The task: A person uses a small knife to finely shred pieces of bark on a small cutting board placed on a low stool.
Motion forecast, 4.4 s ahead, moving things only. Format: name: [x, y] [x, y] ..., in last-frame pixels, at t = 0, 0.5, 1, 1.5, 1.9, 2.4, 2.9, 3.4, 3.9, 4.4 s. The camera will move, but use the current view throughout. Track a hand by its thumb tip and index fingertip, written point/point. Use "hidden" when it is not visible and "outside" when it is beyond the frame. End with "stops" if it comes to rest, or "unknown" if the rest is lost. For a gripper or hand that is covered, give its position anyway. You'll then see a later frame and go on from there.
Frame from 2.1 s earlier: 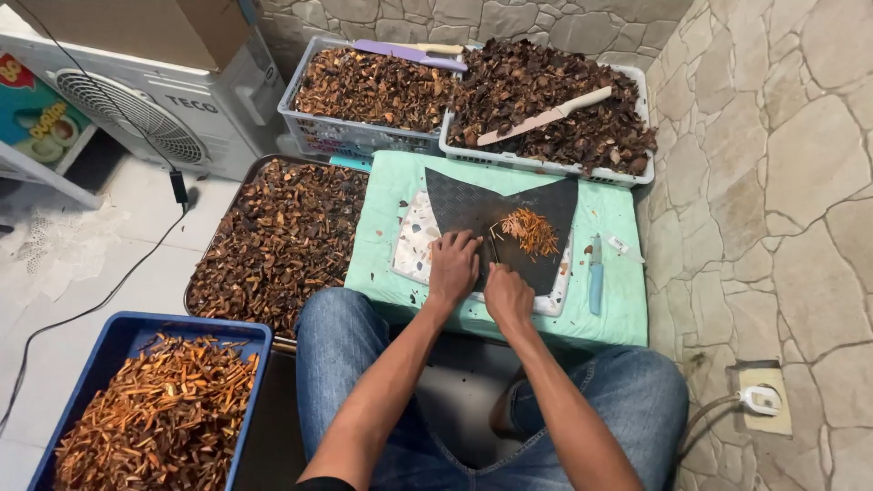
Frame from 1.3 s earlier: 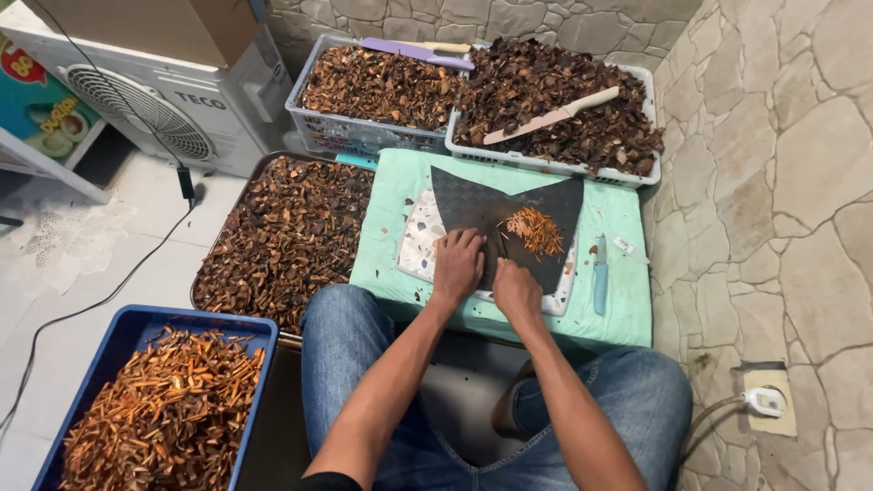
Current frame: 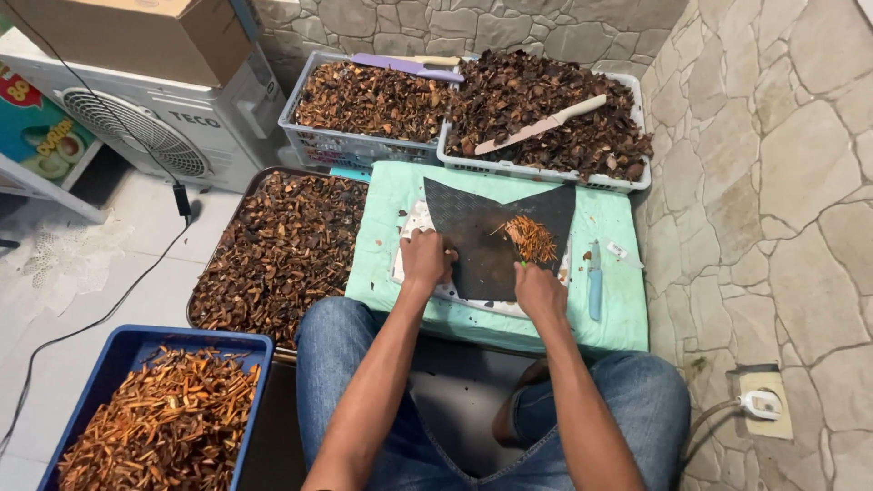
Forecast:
small green-handled knife: [520, 255] [504, 261] [496, 260] [494, 260] [494, 251] [492, 258] [496, 252] [491, 256] [498, 250] [490, 259]
orange-brown bark piece: [450, 254] [477, 238] stops
left hand: [450, 254]/[443, 252] [473, 239]/[471, 227] [478, 243]/[479, 237] stops
right hand: [518, 266]/[524, 282] [507, 270]/[514, 287] [499, 273]/[505, 287] [497, 273]/[505, 287] [493, 263]/[500, 282] [493, 270]/[502, 287] [495, 262]/[502, 283] [491, 268]/[501, 288] [495, 261]/[502, 282] [489, 269]/[500, 286]

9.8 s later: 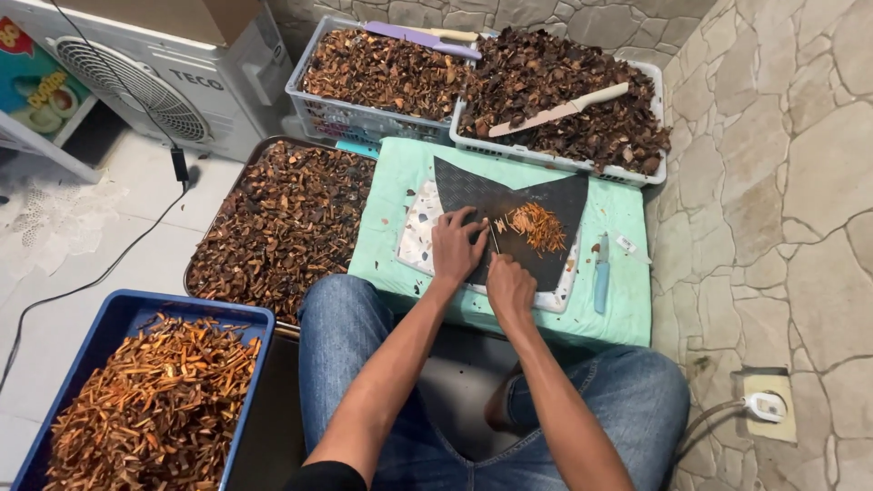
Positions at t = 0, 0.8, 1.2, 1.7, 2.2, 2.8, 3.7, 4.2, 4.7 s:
left hand: [487, 230]/[487, 226] [486, 234]/[488, 226] [485, 236]/[488, 227] [482, 238]/[487, 225] stops

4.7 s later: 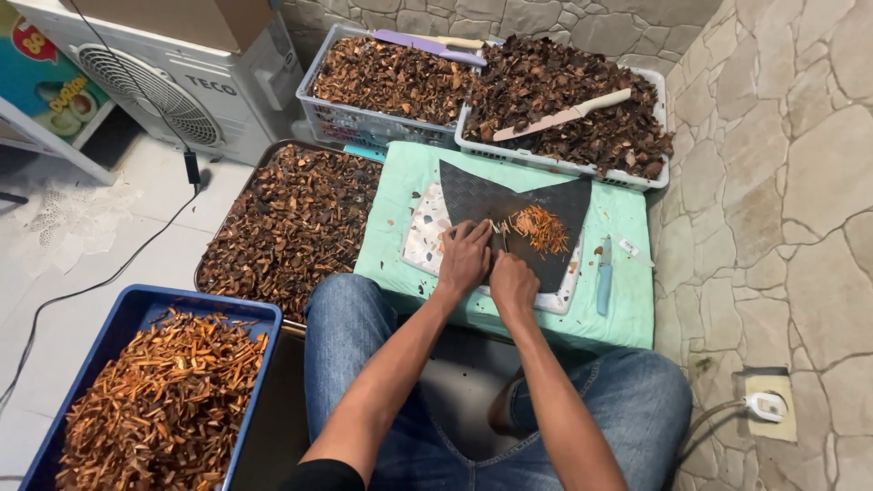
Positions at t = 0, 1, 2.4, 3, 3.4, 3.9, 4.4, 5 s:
small green-handled knife: [505, 241] [496, 241] [495, 242] [503, 251] [521, 258] [503, 251] [517, 234] [513, 241]
left hand: [487, 247]/[494, 226] [487, 247]/[493, 228] [488, 245]/[493, 228] [487, 245]/[493, 227] [488, 245]/[493, 227] [481, 226]/[486, 202] [443, 217]/[446, 207] [445, 249]/[440, 238]
right hand: [501, 252]/[504, 275] [490, 251]/[494, 270] [493, 251]/[496, 275] [502, 261]/[507, 286] [533, 265]/[534, 293] [508, 262]/[516, 270] [526, 245]/[531, 263] [515, 253]/[522, 267]

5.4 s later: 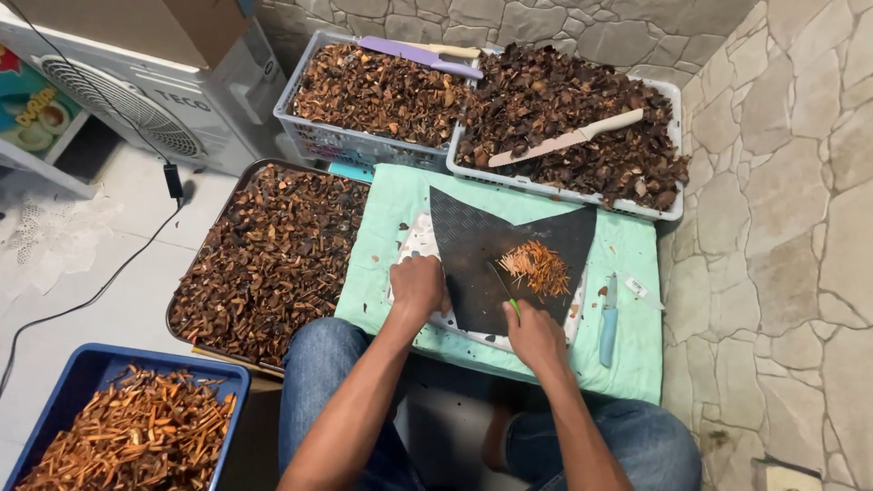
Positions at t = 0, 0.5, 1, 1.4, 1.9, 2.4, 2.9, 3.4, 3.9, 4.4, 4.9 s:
small orange bark chip: hidden [462, 279] [481, 270] stops
left hand: [438, 296]/[431, 281] [461, 278]/[457, 279] [466, 265]/[468, 266] [474, 281]/[476, 272] [474, 295]/[478, 271] stops

